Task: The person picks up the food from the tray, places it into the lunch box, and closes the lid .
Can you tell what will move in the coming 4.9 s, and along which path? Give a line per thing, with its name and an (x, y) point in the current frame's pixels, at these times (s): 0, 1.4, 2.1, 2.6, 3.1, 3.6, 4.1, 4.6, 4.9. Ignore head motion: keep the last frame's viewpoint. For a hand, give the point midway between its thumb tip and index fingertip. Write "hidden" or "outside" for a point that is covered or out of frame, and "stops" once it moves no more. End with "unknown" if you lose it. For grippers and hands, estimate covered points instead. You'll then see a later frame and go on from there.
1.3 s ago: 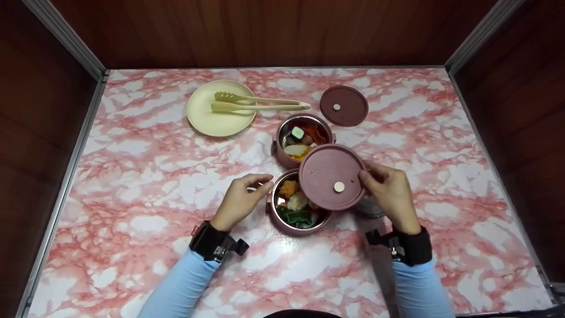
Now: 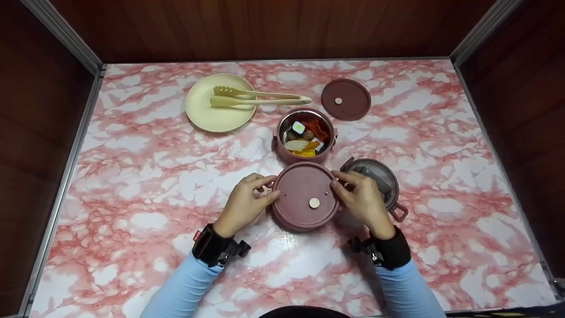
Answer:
left hand: (283, 182) (291, 191) (296, 194) (294, 190) (295, 190) (292, 189) (291, 185) stops
right hand: (336, 175) (327, 194) (322, 193) (319, 189) (318, 189) (328, 190) (362, 122) (374, 97) (373, 99)

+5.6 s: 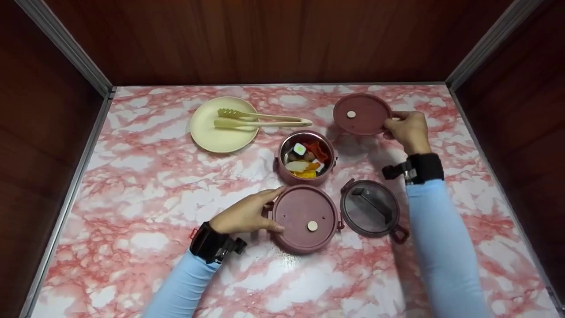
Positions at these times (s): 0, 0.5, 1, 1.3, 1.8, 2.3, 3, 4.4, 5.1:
maroon round inner lid with cream plug: (362, 115) (338, 142) (311, 151) stops
left hand: (290, 203) (283, 163) (289, 145) (288, 145) (288, 136) (292, 133) (297, 150) (306, 150) (297, 144)
right hand: (389, 115) (370, 141) (343, 148) (336, 151) (332, 156) (331, 169) (327, 149) (316, 150) (326, 140)

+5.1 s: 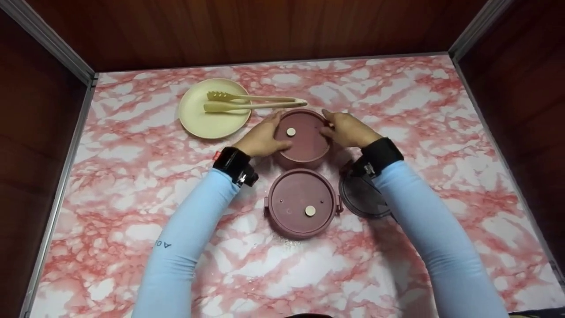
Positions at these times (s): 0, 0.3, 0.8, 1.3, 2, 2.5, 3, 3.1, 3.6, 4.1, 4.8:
maroon round inner lid with cream plug: (303, 135) (302, 135) (302, 136) (306, 125) (307, 178) (306, 192) stops
maroon steel-lined lunch box tier: (303, 143) (302, 143) (302, 144) (305, 134) (305, 186) (305, 199) stops
left hand: (292, 126) (286, 134) (286, 135) (283, 127) (283, 175) (283, 182) (281, 184) (281, 184) (272, 177) (273, 182) (275, 182)
right hand: (322, 120) (328, 129) (329, 131) (338, 112) (342, 164) (340, 179) (341, 182) (341, 183) (347, 182) (342, 189) (341, 188)

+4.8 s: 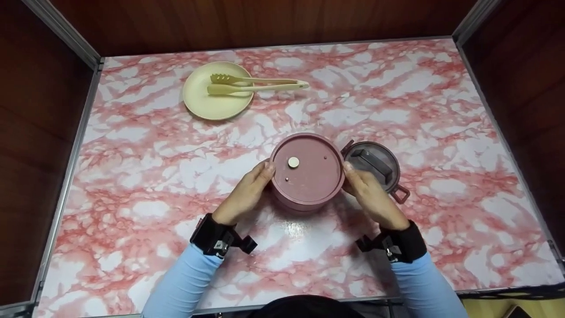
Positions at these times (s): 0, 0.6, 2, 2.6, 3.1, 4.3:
left hand: (276, 159) (274, 161) (264, 177) (263, 165) (282, 165) (284, 167)
right hand: (340, 165) (347, 165) (347, 175) (354, 167) (340, 176) (341, 176)

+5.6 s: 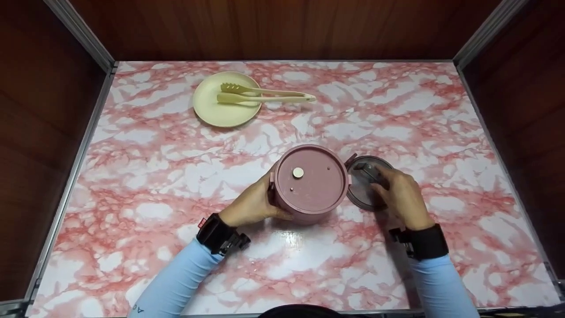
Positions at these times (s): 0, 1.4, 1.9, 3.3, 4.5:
smoky transparent outer lid with handle: (371, 182) (322, 163) (310, 175) stops
left hand: (296, 185) (295, 185) (293, 187) (294, 189) (287, 175)
right hand: (377, 172) (333, 146) (314, 162) (311, 164) (322, 161)

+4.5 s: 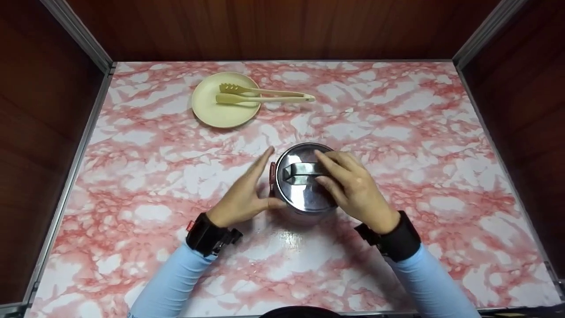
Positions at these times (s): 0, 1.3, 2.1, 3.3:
left hand: (287, 176) (276, 183) (289, 156) unknown
right hand: (322, 162) (355, 180) (354, 156) unknown

